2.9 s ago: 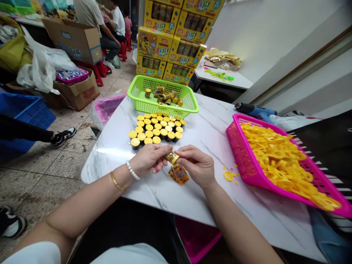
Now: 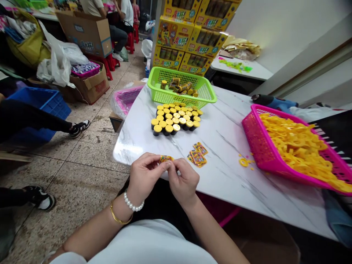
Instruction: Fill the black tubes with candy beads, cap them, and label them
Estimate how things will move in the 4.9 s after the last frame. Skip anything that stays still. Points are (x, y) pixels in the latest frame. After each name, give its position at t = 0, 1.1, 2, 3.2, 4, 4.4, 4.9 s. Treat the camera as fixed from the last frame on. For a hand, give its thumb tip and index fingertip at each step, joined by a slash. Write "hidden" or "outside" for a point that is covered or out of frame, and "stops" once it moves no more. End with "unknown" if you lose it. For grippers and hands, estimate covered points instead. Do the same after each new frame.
black tube with yellow cap: (176, 129) (178, 147) (179, 148) (175, 147) hidden hidden hidden
yellow printed label sleeve: (166, 159) (161, 148) (167, 148) (172, 146) hidden hidden hidden
yellow printed label sleeve: hidden hidden hidden hidden hidden (197, 154) (174, 147)
left hand: (169, 163)/(166, 162) (162, 148)/(157, 147) (161, 146)/(159, 145) (175, 141)/(171, 149) (172, 144)/(171, 148) (182, 145)/(176, 151) (169, 145)/(167, 146)
right hand: (170, 163)/(168, 170) (176, 148)/(178, 143) (175, 152)/(183, 146) (178, 150)/(175, 140) (198, 133)/(196, 131) (198, 149)/(197, 151) (177, 143)/(177, 156)

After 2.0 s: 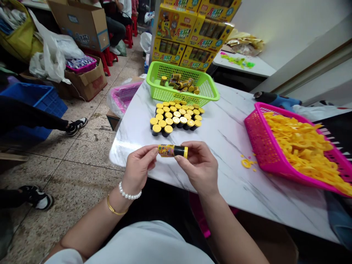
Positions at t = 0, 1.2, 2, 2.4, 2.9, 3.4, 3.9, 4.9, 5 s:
yellow printed label sleeve: hidden hidden hidden (198, 156) (174, 149) (167, 150) (168, 134) (156, 149) (155, 151)
left hand: (159, 148)/(158, 146) (175, 143)/(170, 150) (171, 146)/(171, 149) (182, 147)/(176, 153) (168, 146)/(166, 148) (164, 154)/(165, 153) (155, 148)/(154, 149) (157, 153)/(155, 154) (155, 151)/(155, 152)
right hand: (175, 155)/(183, 149) (178, 153)/(175, 141) (200, 133)/(197, 131) (199, 150)/(198, 152) (177, 144)/(177, 158) (170, 149)/(168, 160) (171, 134)/(176, 148) (163, 150)/(162, 159) (166, 136)/(170, 145)

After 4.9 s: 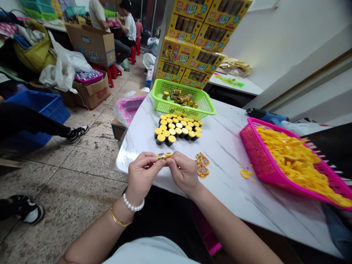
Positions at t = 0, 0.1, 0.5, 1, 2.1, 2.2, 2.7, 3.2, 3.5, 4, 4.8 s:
black tube with yellow cap: (171, 140) (171, 140) (182, 137) (182, 142) (181, 145) (181, 147) (174, 146) (172, 144) (172, 150) (193, 99) hidden
yellow printed label sleeve: (164, 156) (162, 159) (164, 148) (170, 143) (171, 144) (171, 145) (168, 146) (168, 144) (170, 149) (191, 96) hidden
left hand: (165, 160)/(163, 161) (163, 159)/(162, 160) (165, 148)/(161, 148) (169, 142)/(167, 141) (170, 141)/(168, 142) (170, 140)/(167, 143) (178, 147)/(174, 144) (179, 144)/(176, 143) (173, 140)/(170, 148) (171, 143)/(171, 148) (191, 158)/(184, 161)
right hand: (170, 157)/(169, 167) (173, 145)/(176, 154) (179, 141)/(184, 135) (182, 144)/(183, 138) (177, 148)/(180, 142) (177, 151)/(179, 143) (175, 151)/(176, 141) (174, 149)/(175, 146) (175, 153)/(172, 143) (190, 111)/(192, 99) (196, 159)/(195, 161)

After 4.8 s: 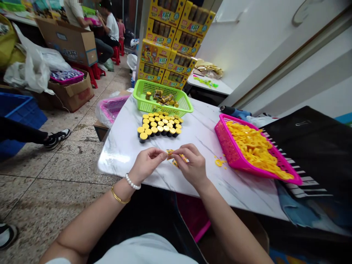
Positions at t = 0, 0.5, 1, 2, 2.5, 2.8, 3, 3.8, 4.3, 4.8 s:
black tube with yellow cap: hidden hidden hidden hidden (149, 140) (148, 142) (150, 142) (145, 154) (149, 155) (156, 128)
yellow printed label sleeve: (171, 154) (158, 156) (164, 155) (135, 152) (136, 145) (138, 143) (141, 144) (139, 154) (145, 154) (153, 127)
left hand: (168, 153)/(164, 157) (155, 150)/(153, 155) (154, 152)/(156, 158) (135, 150)/(132, 153) (133, 143)/(132, 144) (137, 141)/(137, 141) (138, 142)/(137, 143) (148, 153)/(148, 150) (150, 151)/(149, 151) (147, 140)/(149, 145)
right hand: (174, 154)/(173, 155) (162, 150)/(165, 161) (167, 149)/(168, 161) (139, 139)/(145, 138) (150, 140)/(151, 136) (147, 142)/(150, 138) (148, 143)/(152, 140) (148, 157)/(143, 147) (152, 155)/(150, 149) (158, 127)/(158, 121)

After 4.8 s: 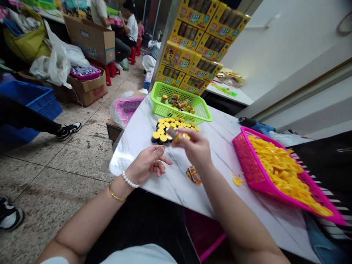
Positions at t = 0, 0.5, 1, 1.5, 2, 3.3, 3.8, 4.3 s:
black tube with yellow cap: (163, 139) (163, 139) (163, 139) (163, 139) (163, 139) (170, 144) (170, 149) (173, 153)
yellow printed label sleeve: hidden hidden (194, 164) (176, 162) (173, 167) (152, 150) (157, 150) (161, 154)
left hand: (166, 147)/(164, 151) (173, 157)/(168, 160) (174, 160)/(169, 163) (175, 163)/(172, 169) (168, 167)/(170, 169) (151, 149)/(148, 150) (155, 150)/(154, 150) (160, 152)/(156, 153)
right hand: (178, 133)/(177, 126) (196, 170)/(194, 170) (195, 167)/(193, 168) (180, 162)/(177, 159) (178, 160)/(177, 176) (171, 147)/(174, 136) (172, 149)/(171, 146) (173, 153)/(175, 148)

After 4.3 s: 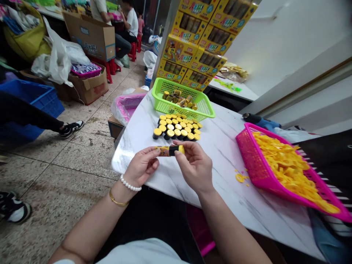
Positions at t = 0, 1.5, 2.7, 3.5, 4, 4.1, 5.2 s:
black tube with yellow cap: (176, 150) (171, 167) (165, 163) (190, 124) stops
yellow printed label sleeve: (163, 151) (167, 164) (163, 160) (189, 124) stops
yellow printed label sleeve: hidden hidden hidden (198, 164) (183, 164) (181, 165) (154, 159)
left hand: (162, 149)/(158, 151) (171, 157)/(165, 165) (170, 154)/(165, 165) (175, 161)/(171, 163) (187, 166)/(184, 168) (183, 166)/(181, 169) (157, 158)/(153, 160)
right hand: (176, 150)/(177, 145) (175, 165)/(172, 159) (169, 165)/(169, 161) (198, 165)/(197, 164) (190, 167)/(190, 164) (187, 165)/(186, 161) (167, 147)/(168, 149)

